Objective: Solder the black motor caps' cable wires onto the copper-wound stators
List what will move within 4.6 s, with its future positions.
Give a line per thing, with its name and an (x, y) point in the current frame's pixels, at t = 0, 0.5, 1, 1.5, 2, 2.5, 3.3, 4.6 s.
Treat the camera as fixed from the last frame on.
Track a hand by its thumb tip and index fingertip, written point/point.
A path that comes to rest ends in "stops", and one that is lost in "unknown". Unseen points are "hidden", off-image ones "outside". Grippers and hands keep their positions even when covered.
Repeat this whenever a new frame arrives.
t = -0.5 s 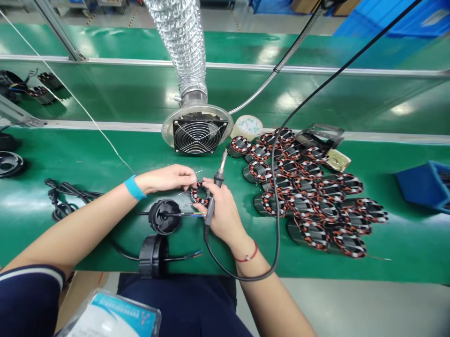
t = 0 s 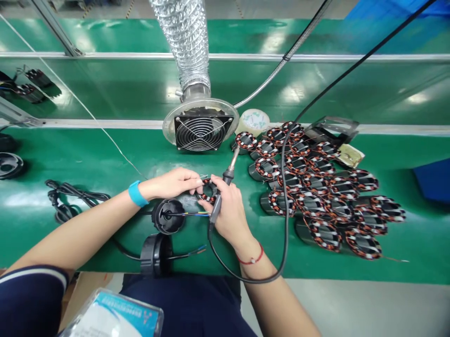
soldering iron: (221, 195) (222, 193) (236, 201) (236, 216) (229, 215) (227, 213) (262, 230) (254, 230)
black motor cap with cable: (169, 216) (169, 216) (169, 220) (168, 213) (167, 218) (169, 211) (175, 192) (177, 192)
thin solder wire: (201, 178) (137, 175) (132, 176) (122, 173) (118, 180) (123, 179) (156, 162) (159, 162)
left hand: (205, 183)/(198, 195) (201, 195)/(194, 203) (190, 218)/(192, 217) (186, 209)/(184, 212) (196, 198)/(179, 210) (202, 198)/(195, 204) (199, 173)/(198, 176) (201, 171)/(199, 176)
right hand: (202, 198)/(208, 177) (203, 194)/(211, 174) (214, 204)/(224, 179) (209, 207)/(222, 189) (199, 202)/(218, 184) (205, 199)/(217, 184) (234, 209)/(237, 196) (227, 209)/(230, 196)

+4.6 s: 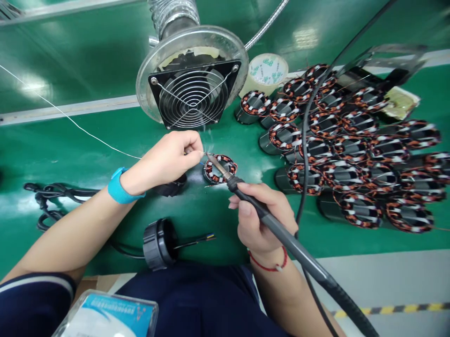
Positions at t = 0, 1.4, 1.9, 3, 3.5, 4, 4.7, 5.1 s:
soldering iron: (278, 229) (225, 185) (242, 183) (259, 209) (272, 257) (273, 257) (271, 257) (270, 248)
copper-wound stator: (219, 170) (210, 172) (209, 173) (214, 172) (218, 171) stops
black motor cap with cable: (171, 185) (166, 189) (162, 194) (167, 196) (175, 198) stops
thin solder wire: (130, 155) (120, 159) (115, 156) (125, 167) (133, 170) stops
left hand: (198, 155)/(196, 161) (195, 152)/(193, 155) (203, 163)/(197, 170) (193, 171)/(192, 180) (194, 172)/(191, 181) (193, 172)/(190, 179) stops
right hand: (237, 201)/(240, 186) (205, 171)/(207, 144) (205, 169)/(223, 138) (233, 183)/(240, 159) (231, 225)/(240, 216) (234, 225)/(242, 216) (234, 224)/(242, 214) (235, 220)/(246, 205)

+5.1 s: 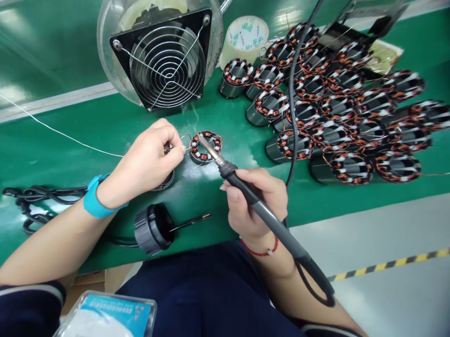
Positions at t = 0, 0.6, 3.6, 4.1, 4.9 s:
soldering iron: (262, 210) (220, 166) (194, 164) (195, 162) (208, 158)
copper-wound stator: (205, 148) (200, 147) (204, 139) (207, 140) (193, 141)
thin solder wire: (114, 154) (109, 154) hidden hidden (106, 148)
right hand: (225, 190)/(233, 171) (200, 156)/(196, 124) (177, 162)/(179, 131) (179, 162)/(180, 133) (191, 148)/(185, 126)

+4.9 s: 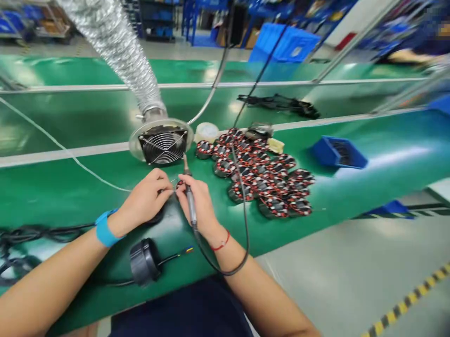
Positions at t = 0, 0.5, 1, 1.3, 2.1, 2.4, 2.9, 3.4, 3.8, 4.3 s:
soldering iron: (191, 198) (220, 233) (222, 238) (222, 239) (210, 217) (208, 211) (197, 194) (199, 196) (189, 201) (189, 202)
copper-wound stator: (181, 186) (185, 190) (185, 190) (185, 190) (185, 190) (184, 190) (183, 197) (190, 201) hidden hidden
black motor cap with cable: (153, 215) hidden hidden hidden hidden hidden (149, 215) (156, 212) (163, 222) (169, 213)
thin solder wire: (120, 188) (124, 189) (129, 189) (129, 189) (127, 188) (124, 186) (116, 173) stops
left hand: (173, 188)/(172, 196) (173, 191)/(175, 196) (176, 190)/(175, 197) (176, 190)/(175, 196) (176, 190)/(175, 194) (174, 189)/(175, 193) (169, 193)/(164, 206) (181, 197)/(172, 204) (181, 207)/(168, 218) (190, 197)/(175, 202)
right hand: (179, 191)/(176, 176) (201, 220)/(202, 208) (199, 224)/(204, 215) (199, 223)/(204, 215) (192, 204)/(190, 186) (190, 195)/(188, 179) (183, 189)/(182, 174) (187, 190)/(187, 175) (187, 193)/(183, 178) (188, 194)/(185, 179)

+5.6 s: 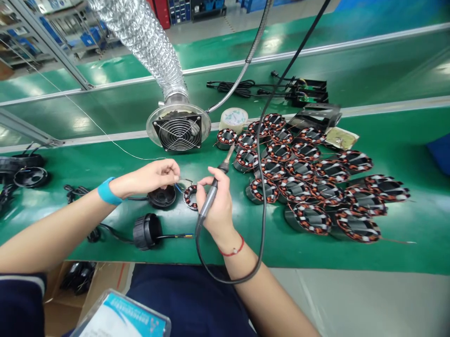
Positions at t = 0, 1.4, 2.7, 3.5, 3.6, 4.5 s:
soldering iron: (211, 195) (210, 201) (206, 205) (254, 219) (260, 206) (193, 201)
copper-wound stator: (192, 197) (191, 196) (140, 157) stops
copper-wound stator: (262, 191) (262, 191) (262, 191) (259, 189) (259, 188) (188, 190)
black motor cap with cable: (162, 196) (165, 179) (113, 149) stops
thin solder wire: (132, 155) (132, 155) hidden (108, 176) (115, 173) (112, 175)
left hand: (184, 180)/(179, 181) (185, 197)/(185, 198) (106, 147)/(98, 154) (155, 208)/(149, 215) (165, 202)/(162, 211) (167, 186)/(165, 194)
right hand: (201, 186)/(205, 168) (200, 194)/(201, 175) (198, 194)/(195, 181) (242, 207)/(242, 194) (251, 199)/(251, 188) (181, 200)/(183, 179)

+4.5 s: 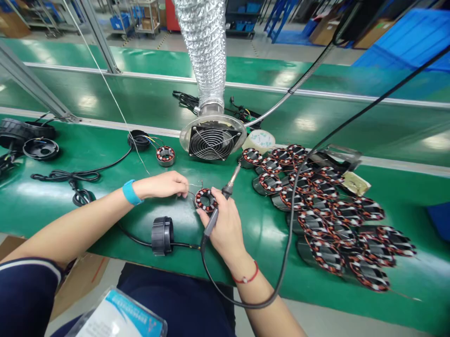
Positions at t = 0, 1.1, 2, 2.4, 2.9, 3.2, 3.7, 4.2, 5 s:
soldering iron: (215, 213) (216, 210) (222, 211) (238, 217) (219, 222) (222, 221) (225, 223) (224, 224) (254, 244)
copper-wound stator: (205, 199) (206, 200) (213, 199) (215, 200) (211, 197) (211, 197) (211, 197) (211, 198) (213, 195)
black motor cap with cable: (162, 236) (162, 236) (162, 236) (162, 243) (162, 226) (164, 226) (163, 220) (163, 215) (166, 214)
thin solder wire: (146, 170) (154, 172) (154, 172) (154, 172) (154, 172) (154, 172) (154, 172) (158, 170) (158, 170)
left hand: (188, 192)/(184, 199) (195, 183)/(197, 184) (198, 224)/(191, 230) (192, 238)/(190, 242) (187, 214)/(185, 217) (193, 202)/(187, 215) (196, 212)/(194, 213) (195, 195)/(190, 200) (196, 195)/(195, 199)
right hand: (200, 210)/(210, 189) (199, 209)/(208, 188) (209, 209)/(216, 184) (223, 211)/(231, 191) (200, 209)/(208, 191) (201, 210)/(213, 192) (205, 208)/(219, 196) (207, 208)/(218, 192) (226, 225)/(232, 214)

